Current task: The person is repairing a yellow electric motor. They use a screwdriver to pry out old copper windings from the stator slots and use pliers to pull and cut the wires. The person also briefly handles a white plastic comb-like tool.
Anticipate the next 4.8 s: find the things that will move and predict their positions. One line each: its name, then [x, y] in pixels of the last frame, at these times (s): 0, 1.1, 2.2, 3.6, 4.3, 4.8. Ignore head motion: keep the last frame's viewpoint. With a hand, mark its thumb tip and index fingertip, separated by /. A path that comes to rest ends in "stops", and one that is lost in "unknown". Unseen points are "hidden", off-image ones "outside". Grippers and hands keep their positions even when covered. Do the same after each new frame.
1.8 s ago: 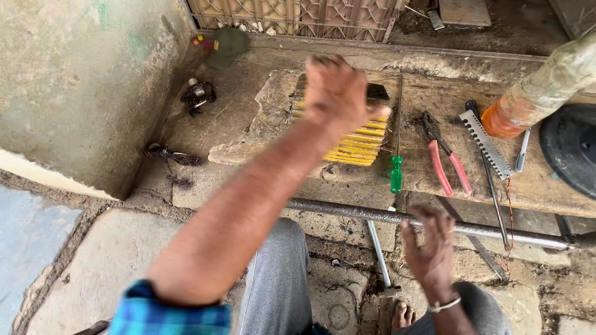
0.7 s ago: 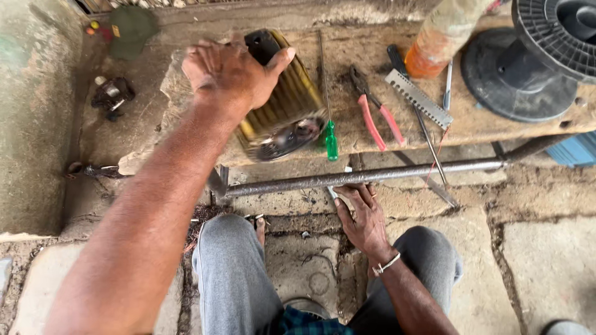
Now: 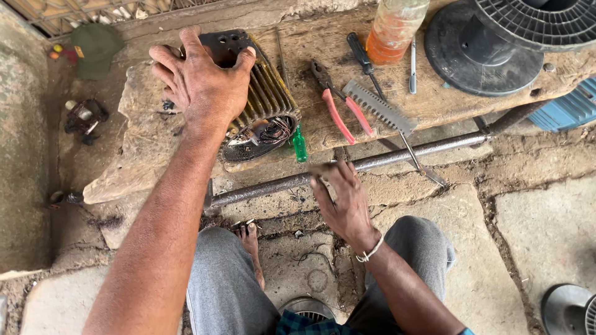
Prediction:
yellow finned electric motor housing: [250, 98] [239, 98] [237, 93] [249, 97] [242, 92] [241, 89]
green-handled long screwdriver: [294, 123] [294, 123] [294, 123] [308, 211] [315, 188] [310, 179]
red-handled pliers: [339, 101] [327, 93] stops
left hand: [249, 58]/[194, 33] [242, 70]/[183, 33] [249, 72]/[177, 36] [265, 78]/[222, 21] [257, 66]/[202, 16] [253, 69]/[220, 18]
right hand: [310, 183]/[311, 172] [342, 118]/[339, 93] [300, 103]/[293, 78] [340, 255]/[337, 240] [354, 227]/[349, 201] [354, 218]/[347, 193]

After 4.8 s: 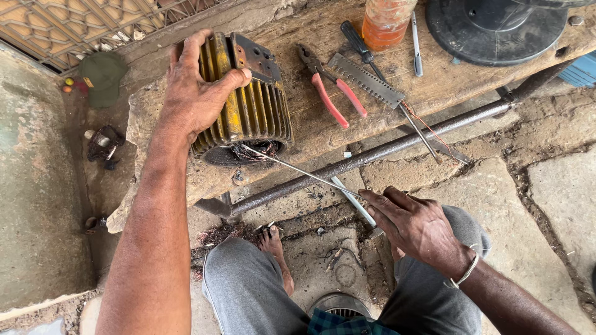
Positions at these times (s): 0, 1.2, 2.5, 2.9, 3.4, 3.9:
yellow finned electric motor housing: [240, 100] [238, 97] [228, 115] [213, 125] [217, 121] [218, 121]
green-handled long screwdriver: [324, 181] [314, 179] [302, 236] [293, 243] [291, 248] [296, 237]
left hand: [249, 79]/[208, 33] [250, 83]/[212, 35] [218, 84]/[167, 61] [188, 104]/[131, 101] [195, 93]/[122, 101] [195, 95]/[127, 98]
right hand: [375, 215]/[364, 191] [358, 193]/[347, 203] [324, 284]/[328, 288] [315, 294]/[310, 286] [319, 295]/[319, 293] [320, 289]/[315, 286]

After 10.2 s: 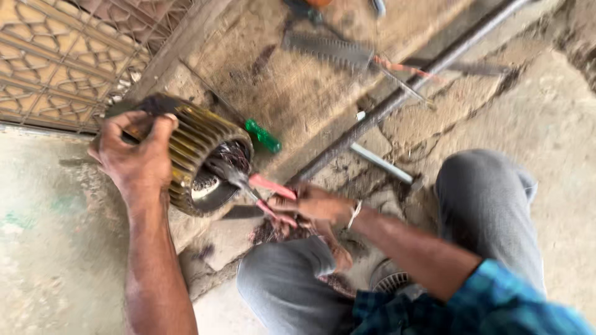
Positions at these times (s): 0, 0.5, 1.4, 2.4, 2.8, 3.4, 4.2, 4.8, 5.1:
yellow finned electric motor housing: [191, 154] [192, 155] [190, 156] [188, 156] [184, 161] [177, 160] [177, 154] [195, 148] [204, 141]
red-handled pliers: [256, 191] [251, 186] [246, 187] [233, 190] [224, 174] [222, 189] [233, 185] [273, 196] [266, 189]
left hand: [168, 124]/[140, 119] [163, 125]/[140, 126] [165, 120]/[136, 117] [161, 117]/[136, 119] [151, 124]/[129, 126] [149, 123]/[143, 123] [148, 121]/[127, 123] [166, 115]/[135, 110] [182, 106]/[143, 97]
right hand: [274, 202]/[269, 205] [259, 205]/[256, 208] [263, 212]/[273, 216] [253, 201]/[226, 172] [221, 221]/[205, 187] [225, 207]/[205, 182] [242, 198]/[219, 183] [291, 221]/[301, 219] [308, 204]/[294, 183]

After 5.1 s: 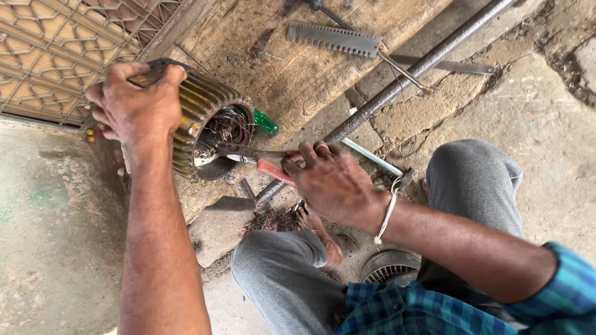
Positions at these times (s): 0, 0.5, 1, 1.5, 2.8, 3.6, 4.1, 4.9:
red-handled pliers: [263, 160] [269, 159] [247, 151] [266, 191] [263, 179] [254, 175] [269, 162] [253, 169]
left hand: [180, 81]/[141, 71] [174, 87]/[147, 81] [169, 95]/[143, 92] [172, 92]/[143, 88] [170, 93]/[143, 88] stops
right hand: [302, 181]/[289, 161] [289, 184]/[283, 177] [260, 173]/[264, 172] [285, 205]/[274, 213] [273, 202]/[277, 195] [268, 208]/[278, 192] [278, 176]/[270, 164] [280, 201]/[293, 189]

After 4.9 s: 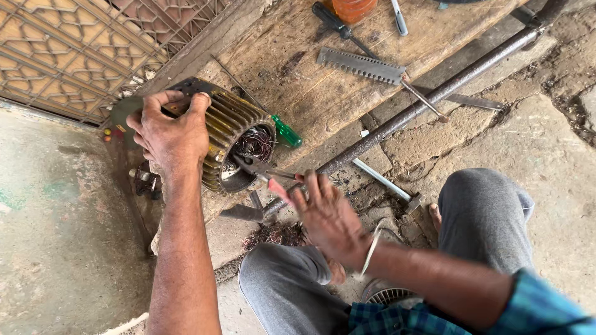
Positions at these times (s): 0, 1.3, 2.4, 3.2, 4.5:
green-handled long screwdriver: [265, 110] [265, 110] [265, 110] [265, 110] [283, 133]
red-handled pliers: [272, 180] [276, 171] [261, 160] [261, 158] [329, 96]
left hand: [206, 101]/[177, 97] [200, 106]/[172, 99] [184, 97]/[160, 100] [192, 100]/[164, 98] [215, 103]/[194, 97]
right hand: [295, 212]/[308, 202] [286, 194]/[287, 196] [269, 183]/[264, 178] [268, 184]/[274, 189] [293, 148]/[292, 119]

